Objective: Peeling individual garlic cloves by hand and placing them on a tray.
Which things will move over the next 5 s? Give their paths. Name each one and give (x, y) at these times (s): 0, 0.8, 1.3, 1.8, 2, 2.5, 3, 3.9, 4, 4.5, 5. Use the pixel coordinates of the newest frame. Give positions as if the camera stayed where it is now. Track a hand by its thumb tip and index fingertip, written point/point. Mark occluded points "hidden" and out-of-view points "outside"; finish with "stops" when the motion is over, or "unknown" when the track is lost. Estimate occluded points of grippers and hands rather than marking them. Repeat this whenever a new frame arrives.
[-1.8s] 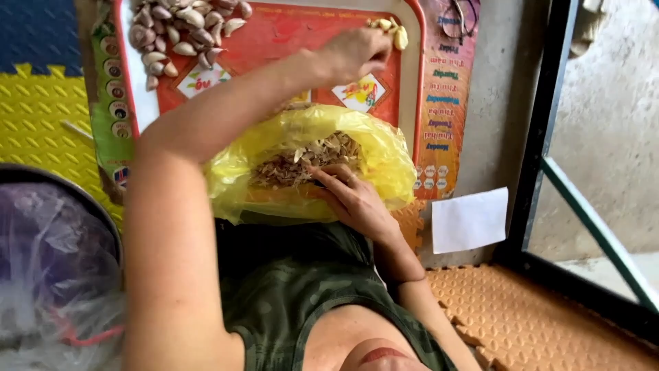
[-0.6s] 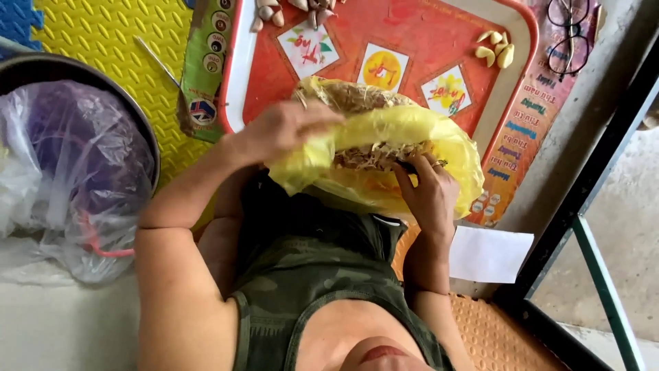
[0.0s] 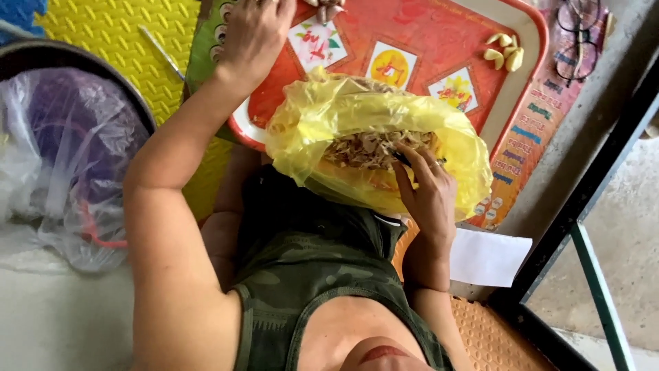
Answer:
small black knife: (402, 158) (412, 177) (427, 174) (392, 175) (394, 179) (399, 185) (391, 180) (389, 179) (390, 178) (389, 176) (384, 182)
garlic clove with papery skin: hidden hidden hidden (383, 156) (377, 165) (382, 170) (378, 169) (392, 161) (396, 159) (384, 163) (381, 168)
left hand: (273, 6)/outside (367, 183)/(376, 175) (383, 174)/(388, 161) (377, 168)/(379, 150) (375, 173)/(377, 154) (378, 178)/(380, 162) (374, 176)/(376, 160) (386, 167)/(394, 167) (389, 164)/(397, 166) (380, 166)/(383, 159) (380, 175)/(382, 162)
right hand: (396, 162)/(399, 143) (405, 166)/(402, 138) (428, 185)/(431, 157) (393, 182)/(395, 154) (400, 190)/(393, 161) (407, 192)/(400, 162) (391, 193)/(389, 161) (393, 195)/(392, 160) (394, 195)/(394, 159) (396, 193)/(394, 159) (391, 200)/(386, 167)

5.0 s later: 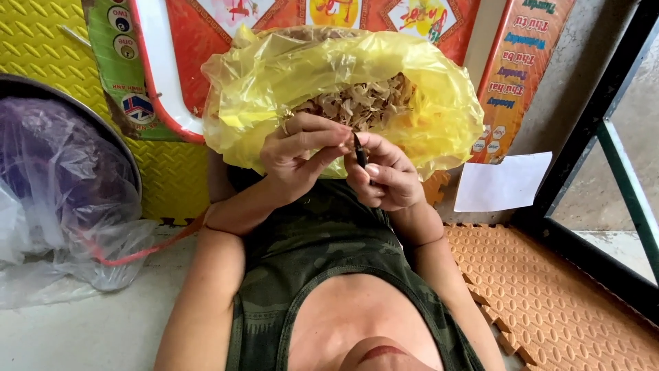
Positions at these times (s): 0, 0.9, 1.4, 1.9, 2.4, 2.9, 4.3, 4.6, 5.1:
small black knife: (359, 151) (367, 161) (355, 159) (354, 156) (355, 164) (362, 165) (349, 157) (348, 157) (351, 152)
garlic clove with papery skin: (346, 141) (339, 143) (345, 143) (343, 142) (341, 147) (344, 154) (335, 139) (335, 138) (337, 132)
left hand: (347, 148)/(344, 134) (334, 145)/(338, 132) (341, 143)/(347, 134) (346, 155)/(352, 127) (349, 161)/(348, 135) (347, 163)/(351, 137) (333, 142)/(335, 128) (331, 140)/(335, 126) (333, 134)/(337, 120)
right hand: (372, 169)/(357, 133) (361, 164)/(356, 131) (359, 166)/(346, 143) (360, 163)/(348, 138) (357, 166)/(346, 149) (369, 171)/(353, 151) (354, 165)/(341, 139) (351, 160)/(342, 136) (354, 154)/(344, 130)

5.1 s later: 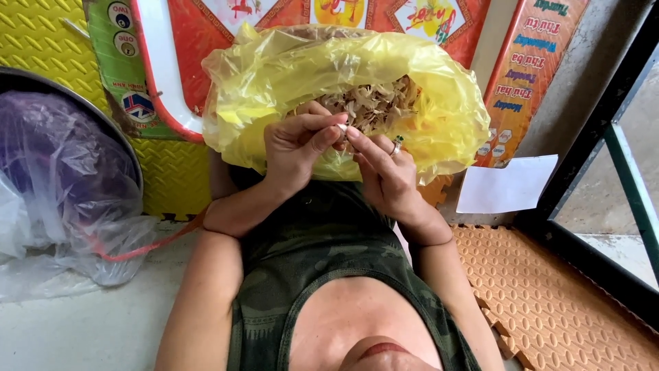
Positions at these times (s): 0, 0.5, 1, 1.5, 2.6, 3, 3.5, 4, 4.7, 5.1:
small black knife: (355, 150) (379, 135) (362, 155) (375, 137) (367, 153) (367, 156) (375, 140) (369, 163) (359, 153) (364, 153)
garlic clove with papery skin: (341, 129) (342, 141) (346, 139) (352, 147) (350, 143) (342, 145) (348, 154) (352, 143) (345, 130) (346, 131)
left hand: (337, 132)/(342, 117) (337, 140)/(339, 127) (339, 141)/(338, 132) (344, 149)/(341, 139) (341, 143)/(339, 135) (341, 145)/(346, 125) (342, 149)/(356, 110) (350, 144)/(343, 107) (345, 139)/(335, 120) (343, 132)/(329, 119)
right hand: (358, 152)/(348, 128) (382, 148)/(371, 118) (363, 162)/(355, 128) (375, 145)/(367, 114) (373, 159)/(358, 136) (378, 162)/(361, 140) (379, 152)/(369, 122) (374, 169)/(357, 127) (364, 160)/(355, 130) (365, 159)/(360, 127)

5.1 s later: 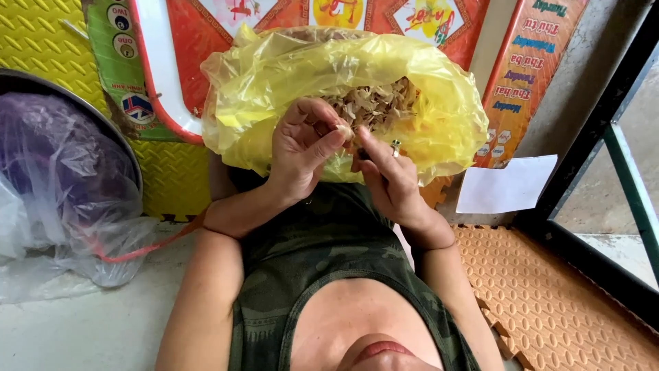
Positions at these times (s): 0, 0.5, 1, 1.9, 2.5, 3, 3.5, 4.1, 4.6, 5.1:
small black knife: (362, 154) (360, 154) (369, 155) (363, 162) (378, 152) (364, 159) (366, 157) (378, 140) (364, 159) (362, 154)
garlic clove with papery skin: (345, 132) (344, 130) (346, 144) (345, 142) (347, 151) (345, 140) stops
left hand: (341, 133)/(328, 120) (341, 132)/(329, 122) (343, 139)/(338, 106) (343, 146)/(339, 103) (343, 151)/(341, 110) (346, 146)/(339, 109) (344, 144)/(338, 108) (341, 144)/(349, 130) (343, 146)/(341, 130) (344, 152)/(341, 139)
right hand: (364, 160)/(358, 128) (365, 154)/(352, 126) (381, 162)/(362, 136) (364, 169)/(352, 138) (381, 159)/(370, 133) (368, 168)/(355, 136) (369, 163)/(355, 139) (382, 149)/(378, 110) (366, 168)/(358, 130) (365, 160)/(352, 133)

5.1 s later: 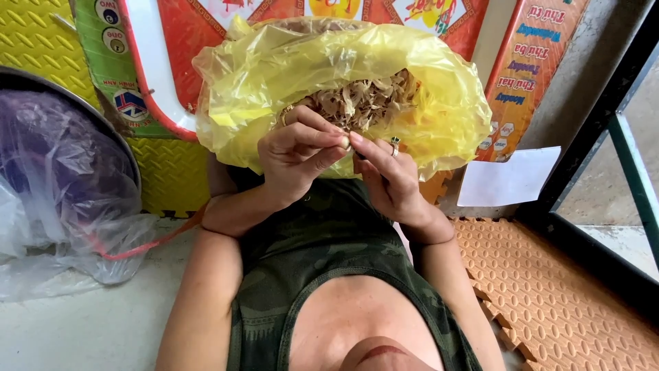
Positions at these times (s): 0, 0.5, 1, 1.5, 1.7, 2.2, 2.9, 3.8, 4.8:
small black knife: (359, 154) (366, 153) (364, 150) (368, 155) (381, 148) (359, 159) (356, 152) (378, 141) (362, 154)
garlic clove with papery skin: (346, 141) (347, 141) (344, 139) (347, 142) (349, 154) (339, 138) (345, 137) (341, 139) (342, 143)
right hand: (363, 160)/(350, 132) (373, 162)/(358, 136) (377, 155)/(360, 130) (380, 163)/(364, 135) (392, 158)/(380, 125) (361, 168)/(356, 129) (361, 160)/(351, 128) (386, 154)/(375, 122) (365, 161)/(347, 138)

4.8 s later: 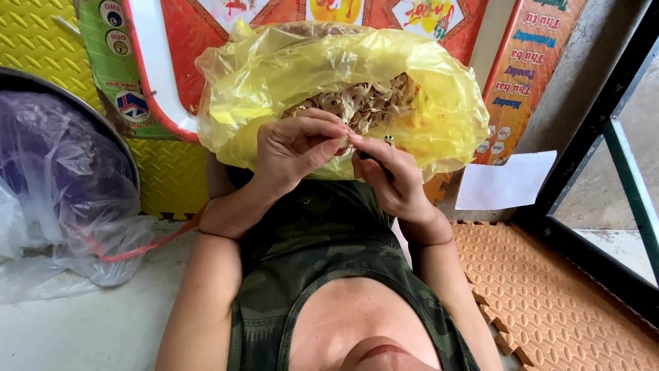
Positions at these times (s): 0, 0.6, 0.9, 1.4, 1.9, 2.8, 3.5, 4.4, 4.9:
small black knife: (364, 155) (379, 137) (358, 159) (358, 157) (362, 155) (354, 158) (363, 156) (368, 157) (371, 157)
right hand: (366, 162)/(349, 138) (385, 151)/(376, 113) (360, 168)/(353, 125) (359, 164)/(351, 130) (368, 165)/(353, 136) (356, 162)/(349, 134) (373, 163)/(357, 135) (378, 164)/(364, 136) (377, 160)/(369, 121)

